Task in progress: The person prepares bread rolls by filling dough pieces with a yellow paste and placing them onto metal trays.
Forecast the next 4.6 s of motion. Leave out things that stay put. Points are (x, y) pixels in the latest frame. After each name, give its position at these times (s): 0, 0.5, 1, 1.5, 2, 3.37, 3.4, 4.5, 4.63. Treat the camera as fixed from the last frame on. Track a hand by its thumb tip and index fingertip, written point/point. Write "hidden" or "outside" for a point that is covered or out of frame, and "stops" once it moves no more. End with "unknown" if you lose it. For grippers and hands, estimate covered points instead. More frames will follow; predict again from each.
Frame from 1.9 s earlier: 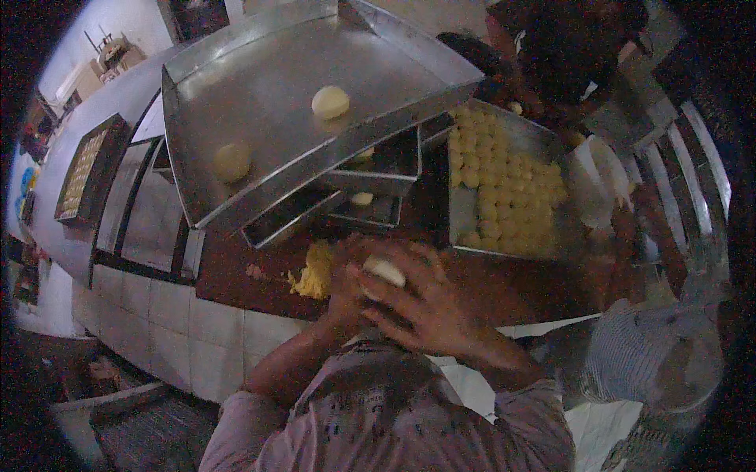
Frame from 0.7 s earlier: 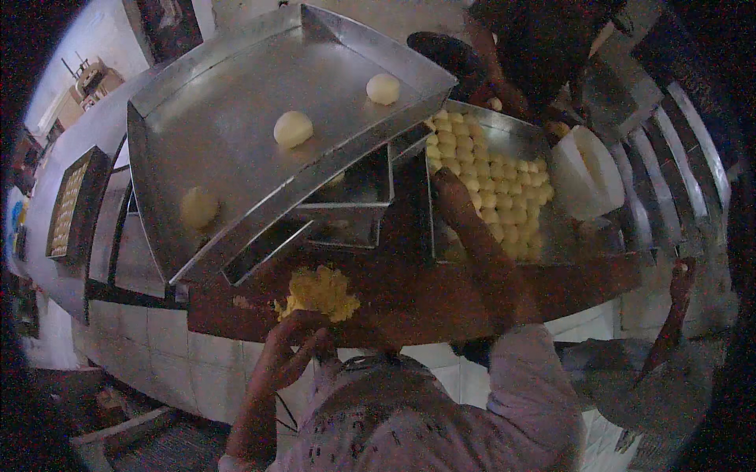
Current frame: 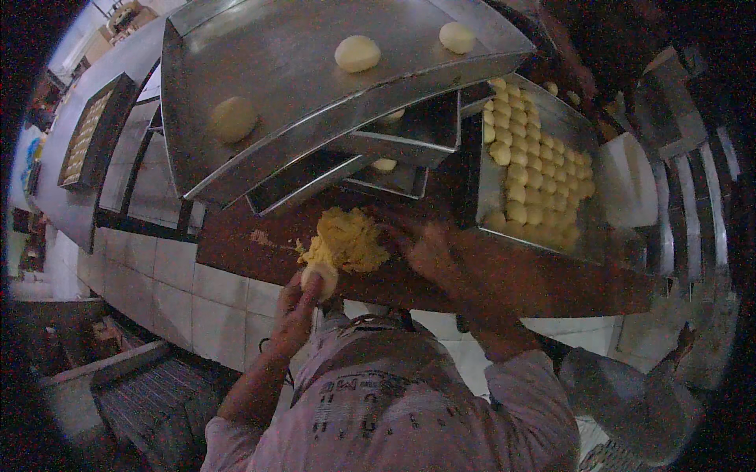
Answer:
pale dough ball: (319, 280) (313, 259) (398, 240) (410, 243) (405, 267) (364, 281) (365, 276) (201, 24) (198, 68)
left hand: (322, 285)/(320, 268) (311, 263)/(307, 242) (389, 249)/(388, 235) (406, 274)/(405, 228) (398, 251)/(397, 240) (382, 239)/(418, 222) (392, 258)/(417, 229) (270, 253)/(255, 244) (270, 255)/(254, 245)
right hand: (397, 230)/(390, 205) (389, 246)/(382, 230) (420, 252)/(419, 236) (420, 257)/(425, 221) (418, 267)/(422, 247) (385, 295)/(383, 281) (386, 286)/(386, 274) (208, 37)/(201, 9) (215, 74)/(201, 52)

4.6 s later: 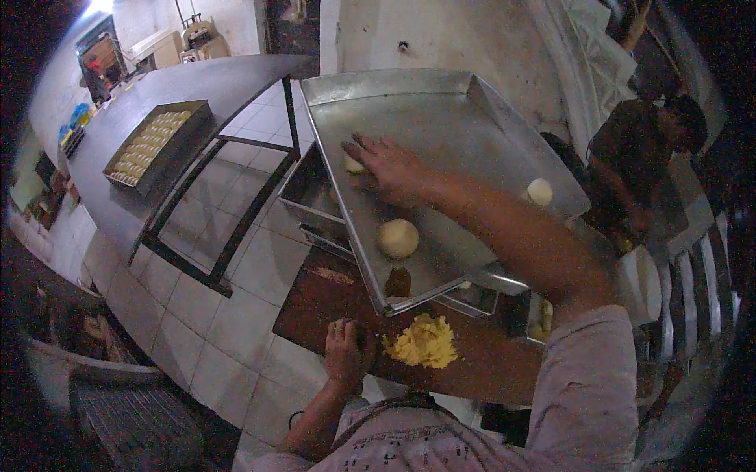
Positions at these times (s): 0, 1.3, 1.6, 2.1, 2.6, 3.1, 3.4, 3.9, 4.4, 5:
pale dough ball: (356, 160) (381, 146) stops
pale dough ball: hidden (421, 363) (370, 347) (369, 317) (455, 302) (467, 321) (446, 322) (457, 334) (465, 333) (452, 317)
left hand: (370, 337)/(359, 326) (433, 363)/(427, 350) (388, 347)/(388, 338) (395, 325)/(386, 306) (453, 319)/(449, 304) (475, 340)/(474, 310) (459, 311)/(448, 295) (465, 305)/(461, 309) (478, 312)/(471, 314) (482, 326)/(471, 290)
right hand: (366, 171)/(353, 141) (469, 342)/(463, 327) (440, 309)/(432, 294) (465, 330)/(459, 317) (475, 317)/(477, 301) (476, 331)/(484, 307) (462, 350)/(463, 337) (479, 335)/(481, 322) (483, 321)/(481, 309) (480, 319)/(474, 309)

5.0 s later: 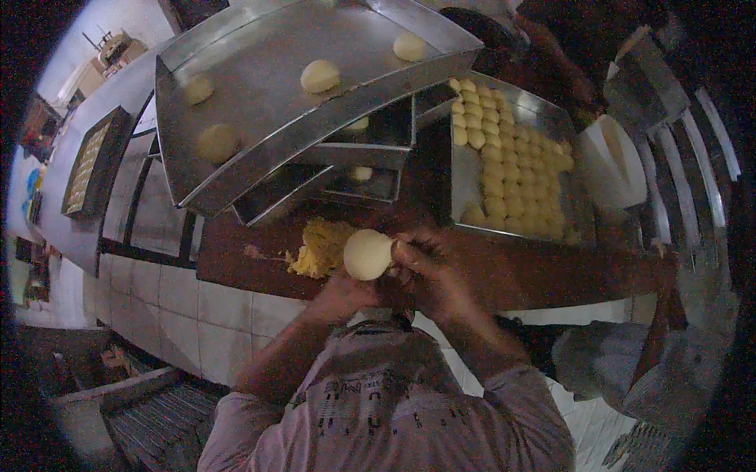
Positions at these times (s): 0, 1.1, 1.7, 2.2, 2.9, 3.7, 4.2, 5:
pale dough ball: (367, 254) (350, 65) (324, 7) stops
pale dough ball: hidden hidden hidden (514, 218) (295, 280) (405, 245) (390, 258) (404, 271)
left hand: (398, 261)/(379, 215) (326, 264)/(314, 254) (288, 274)/(273, 262) (342, 320)/(334, 290) (299, 288)/(297, 267) (389, 274)/(393, 231) (387, 229)/(396, 233) (397, 241)/(406, 245)
right hand: (394, 251)/(387, 239) (359, 69)/(353, 47) (501, 169)/(502, 163) (514, 224)/(517, 196) (380, 283)/(373, 256) (425, 266)/(427, 235) (411, 289)/(404, 275) (421, 277)/(422, 260)

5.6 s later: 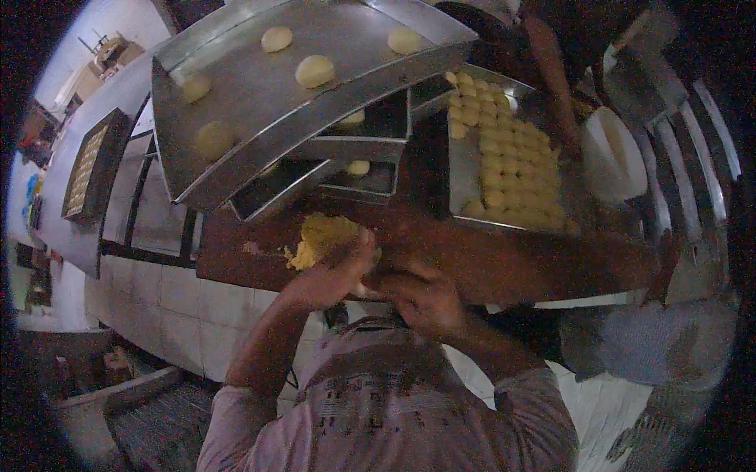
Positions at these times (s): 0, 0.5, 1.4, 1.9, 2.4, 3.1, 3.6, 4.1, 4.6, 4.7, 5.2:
pale dough ball: (364, 283) (357, 258) outside (371, 30) (385, 25) stops
pale dough ball: hidden hidden hidden hidden hidden (393, 318) (303, 287) (277, 270) (351, 243) (375, 236) (426, 238)
left hand: (366, 234)/(377, 238) (396, 276)/(390, 241) (305, 265)/(288, 257) (307, 278)/(295, 267) (298, 272)/(287, 266) (398, 322)/(390, 296) (312, 293)/(303, 274) (279, 264)/(265, 255) (345, 248)/(344, 235) (366, 251)/(367, 229) (424, 255)/(419, 221)
right hand: (384, 294)/(375, 286) (389, 268)/(384, 251) outside (392, 40)/(372, 24) (527, 133)/(532, 127) (427, 287)/(413, 269) (402, 276)/(387, 255) (345, 257)/(328, 240) (371, 241)/(367, 233) (389, 245)/(386, 230) (432, 244)/(434, 209)

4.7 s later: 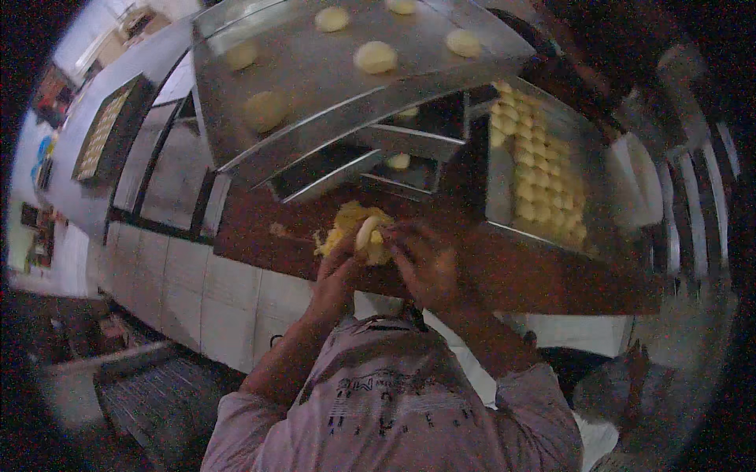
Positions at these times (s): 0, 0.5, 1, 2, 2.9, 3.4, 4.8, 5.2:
pale dough ball: (373, 237) (453, 243) (425, 270) (413, 256) (152, 74) (225, 47) (195, 46) (195, 46)
pale dough ball: hidden hidden hidden hidden hidden hidden (340, 317) (262, 288)
left hand: (362, 254)/(365, 228) (428, 265)/(424, 225) (415, 266)/(403, 240) (425, 257)/(410, 199) (322, 260)/(307, 234) (316, 254)/(301, 237) (350, 333)/(347, 297) (275, 296)/(274, 280)
right hand: (389, 249)/(386, 231) (437, 253)/(442, 213) (428, 268)/(423, 242) (416, 260)/(415, 254) (319, 112)/(301, 65) (241, 59)/(235, 43) (374, 299)/(356, 280) (368, 262)/(355, 245)

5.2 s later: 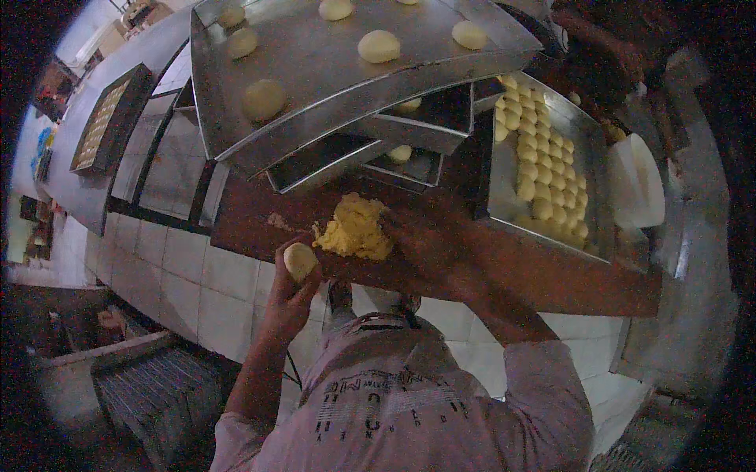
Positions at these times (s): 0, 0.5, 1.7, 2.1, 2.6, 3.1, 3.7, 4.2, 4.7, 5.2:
pale dough ball: (300, 261) (412, 228) (424, 243) (425, 247) (399, 262) (395, 236) (388, 233) outside outside outside
left hand: (314, 269)/(312, 252) (414, 228)/(413, 217) (419, 219)/(420, 223) (425, 224)/(425, 229) (410, 215)/(413, 225) (435, 258)/(425, 222) (388, 254)/(368, 218) (316, 239)/(299, 224) (290, 239)/(278, 227) (287, 226)/(279, 219)
right hand: (401, 239)/(389, 222) (440, 239)/(441, 224) (436, 241)/(438, 227) (440, 236)/(441, 226) (424, 274)/(425, 261) (429, 237)/(422, 224) (390, 256)/(355, 210) outside outside (491, 139)/(491, 126)

